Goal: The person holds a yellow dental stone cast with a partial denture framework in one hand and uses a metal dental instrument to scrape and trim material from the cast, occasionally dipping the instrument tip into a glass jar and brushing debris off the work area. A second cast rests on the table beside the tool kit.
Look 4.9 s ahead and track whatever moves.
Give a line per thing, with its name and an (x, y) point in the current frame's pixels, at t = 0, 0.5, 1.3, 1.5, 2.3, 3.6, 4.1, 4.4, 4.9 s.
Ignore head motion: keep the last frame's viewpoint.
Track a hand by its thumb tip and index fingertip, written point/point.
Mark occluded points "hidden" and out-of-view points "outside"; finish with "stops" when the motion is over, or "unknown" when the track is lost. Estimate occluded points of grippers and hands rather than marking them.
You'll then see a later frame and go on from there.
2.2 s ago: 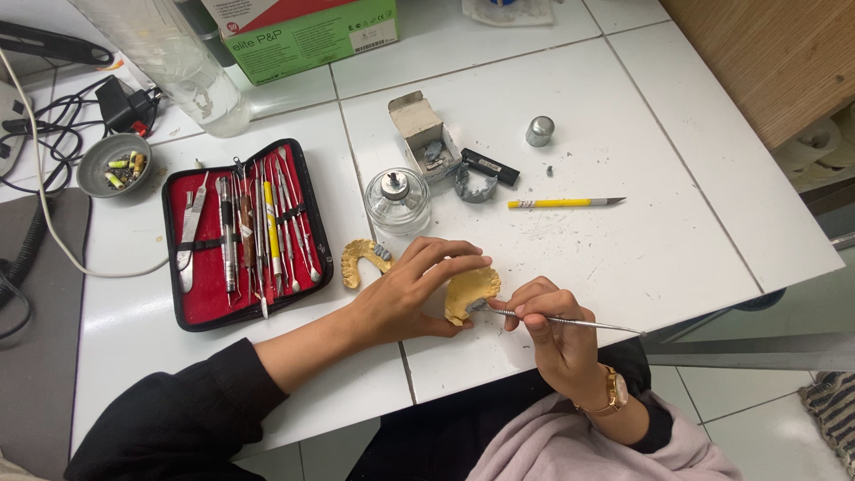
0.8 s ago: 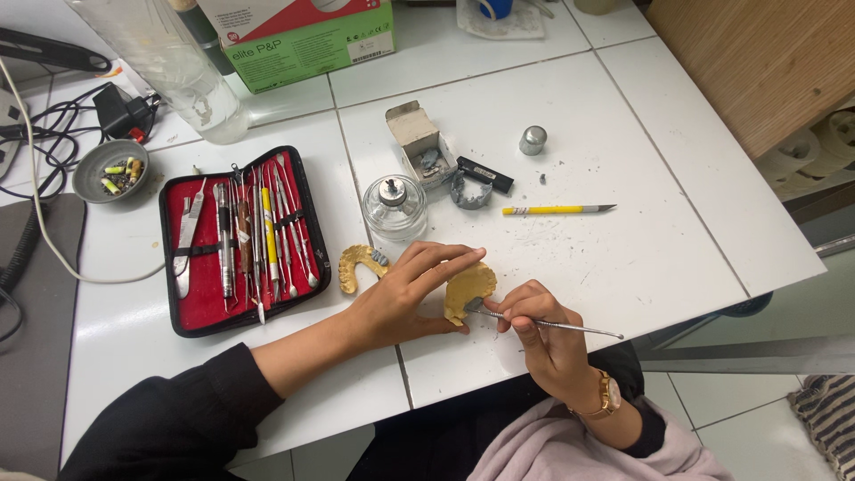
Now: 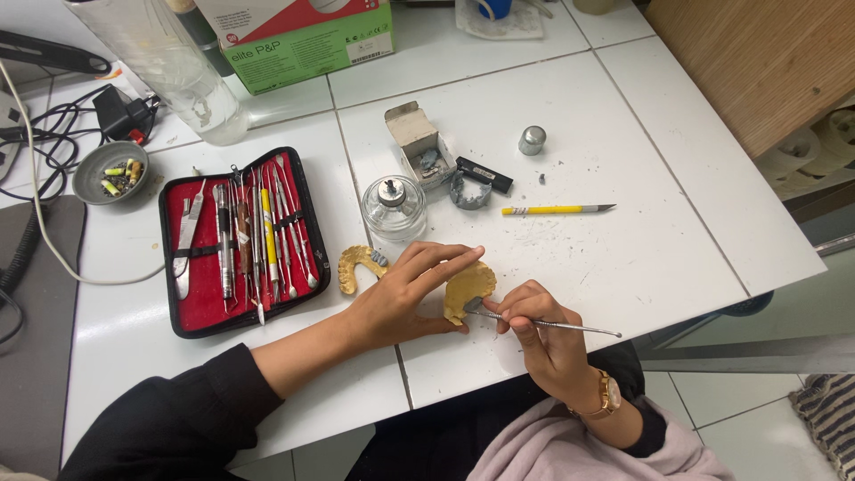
thin metal dental carving instrument: (545, 323) (545, 326) (543, 326) (543, 327) (542, 326) (547, 327) (537, 343) (529, 354) (528, 352)
right hand: (512, 321)/(509, 318) (511, 325)/(508, 319) (506, 326)/(505, 317) (504, 325)/(506, 319) (507, 325)/(507, 321) (514, 327)/(511, 320) (499, 326)/(513, 325) (493, 331)/(511, 336) (491, 329)/(510, 336)

